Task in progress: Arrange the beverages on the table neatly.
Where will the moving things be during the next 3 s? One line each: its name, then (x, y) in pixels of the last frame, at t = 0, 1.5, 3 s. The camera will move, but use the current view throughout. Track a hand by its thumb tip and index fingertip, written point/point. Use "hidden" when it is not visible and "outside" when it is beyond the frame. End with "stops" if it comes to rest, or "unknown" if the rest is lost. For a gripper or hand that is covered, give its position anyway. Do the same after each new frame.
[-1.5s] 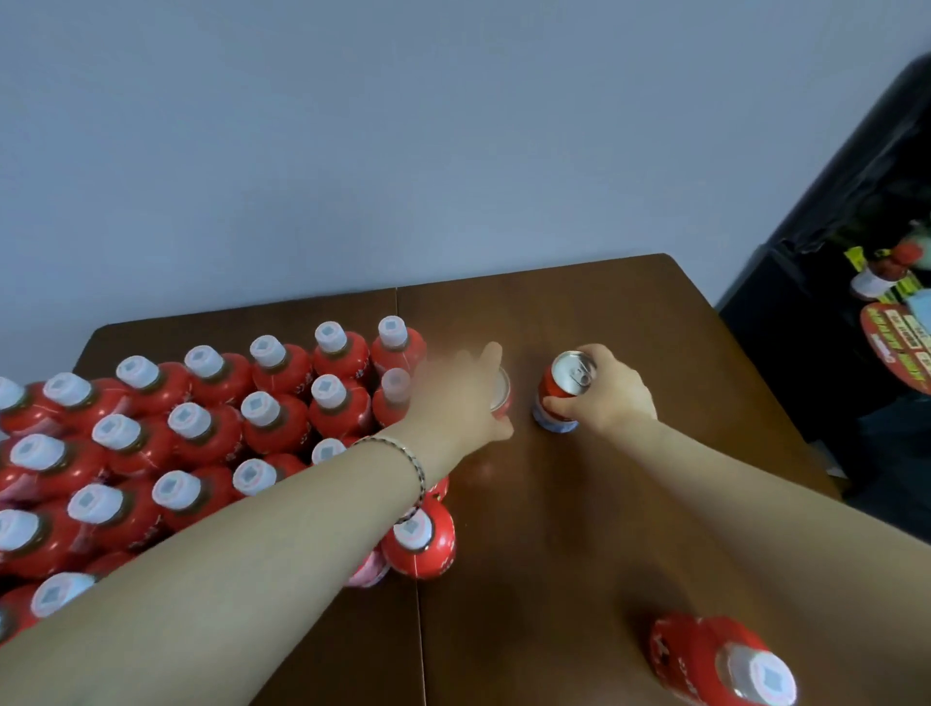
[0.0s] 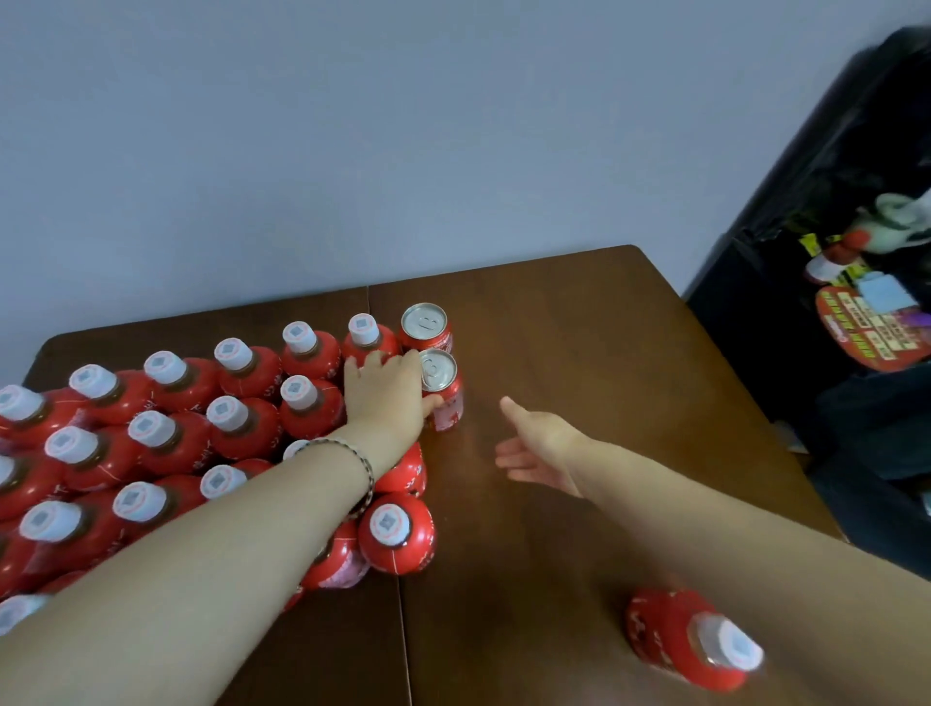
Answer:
red bottle with white cap: (688, 638) (584, 617) (453, 433)
red bottle with white cap: hidden (500, 631) (473, 509)
left hand: (437, 388)/(417, 357) (515, 623)/(493, 601) (475, 506)/(461, 463)
right hand: (498, 400)/(502, 425) (583, 580)/(597, 546) (485, 445)/(465, 461)

